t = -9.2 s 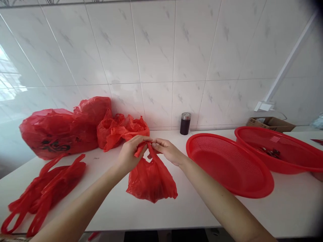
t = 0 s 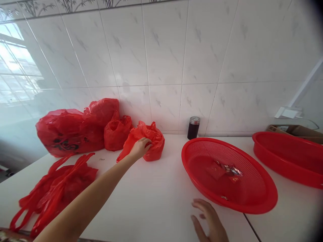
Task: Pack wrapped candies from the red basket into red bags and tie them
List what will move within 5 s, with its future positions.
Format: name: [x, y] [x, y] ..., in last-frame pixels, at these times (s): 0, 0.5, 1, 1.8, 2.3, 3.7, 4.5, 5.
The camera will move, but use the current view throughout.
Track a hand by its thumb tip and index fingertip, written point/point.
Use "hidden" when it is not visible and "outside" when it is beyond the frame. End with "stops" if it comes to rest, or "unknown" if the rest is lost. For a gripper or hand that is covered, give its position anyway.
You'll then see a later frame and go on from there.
red plastic bag with handles: [131, 143] [137, 139] [130, 135] [135, 196] [139, 196] [147, 206] [170, 218] [166, 200]
left hand: [152, 144]/[151, 142] [135, 153]/[131, 137] [121, 135]/[122, 133] [135, 175]/[134, 179] [123, 167]/[122, 167] [123, 168]/[124, 172] outside/[163, 232] unknown
right hand: [197, 215]/[195, 205] [157, 183]/[153, 171] [150, 155]/[151, 147] [162, 200]/[153, 200] [172, 202]/[166, 205] [184, 226]/[187, 238] [171, 225]/[172, 224] unknown

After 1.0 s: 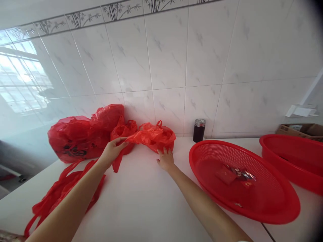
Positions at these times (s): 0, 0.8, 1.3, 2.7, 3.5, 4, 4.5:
red plastic bag with handles: [136, 140] [144, 204] [149, 205] [157, 216] [182, 228] [178, 208] [174, 191]
left hand: [129, 141]/[128, 138] [143, 181]/[142, 185] [131, 172]/[129, 173] [131, 174]/[132, 178] outside unknown
right hand: [157, 160]/[157, 151] [172, 207]/[163, 208] [184, 210]/[177, 213] [198, 237]/outside [183, 235]/[184, 234] unknown

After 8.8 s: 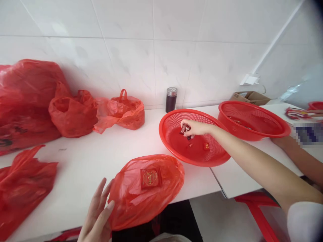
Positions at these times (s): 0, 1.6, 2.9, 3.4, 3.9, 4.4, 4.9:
red plastic bag with handles: [145, 190] [138, 200] [119, 178] outside [49, 230] [79, 194] [98, 188]
bunch of dark wrapped candies: [186, 130] [130, 195] hidden hidden hidden hidden hidden
small red wrapped candies: [206, 146] [178, 137] hidden hidden hidden hidden hidden
left hand: [112, 198]/[104, 181] [102, 212]/[104, 205] [26, 167]/[17, 176] outside outside outside [32, 165]/[55, 161]
right hand: [185, 136]/[182, 130] [179, 141]/[178, 142] [164, 121]/[176, 119] [151, 232]/[135, 200] outside [137, 166]/[132, 166] [148, 118]/[136, 119]

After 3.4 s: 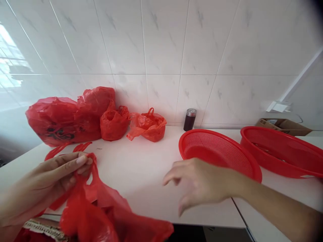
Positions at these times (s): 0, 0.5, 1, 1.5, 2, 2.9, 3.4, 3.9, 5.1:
red plastic bag with handles: [108, 215] [115, 194] [135, 175] [146, 174] [144, 180] [145, 178] [145, 177] [147, 177] [150, 180]
left hand: [80, 152]/[82, 154] [87, 147]/[87, 148] [85, 138]/[85, 139] [111, 148]/[119, 149] [149, 148]/[152, 156] [133, 159]/[140, 161] [131, 165]/[145, 154] [128, 178]/[133, 183] [140, 168]/[139, 171]
right hand: [177, 214]/[164, 189] outside/[121, 234] [170, 162]/[166, 162] [178, 131]/[169, 130] [148, 147]/[140, 139] [146, 151]/[138, 146] [145, 147]/[137, 155] [154, 141]/[154, 149] unknown

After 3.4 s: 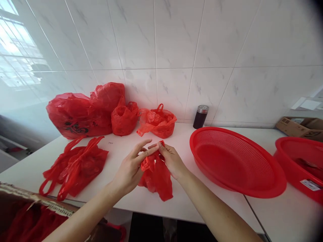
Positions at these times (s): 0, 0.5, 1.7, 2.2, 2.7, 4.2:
red plastic bag with handles: [156, 173] [157, 173] [160, 175] [160, 170] [162, 168] [108, 160]
left hand: [145, 161]/[158, 151] [142, 173]/[147, 179] [150, 164]/[149, 166] [146, 167]/[143, 165] [147, 156]/[149, 152] [159, 113]/[157, 111]
right hand: [158, 144]/[150, 152] [165, 137]/[165, 146] unknown

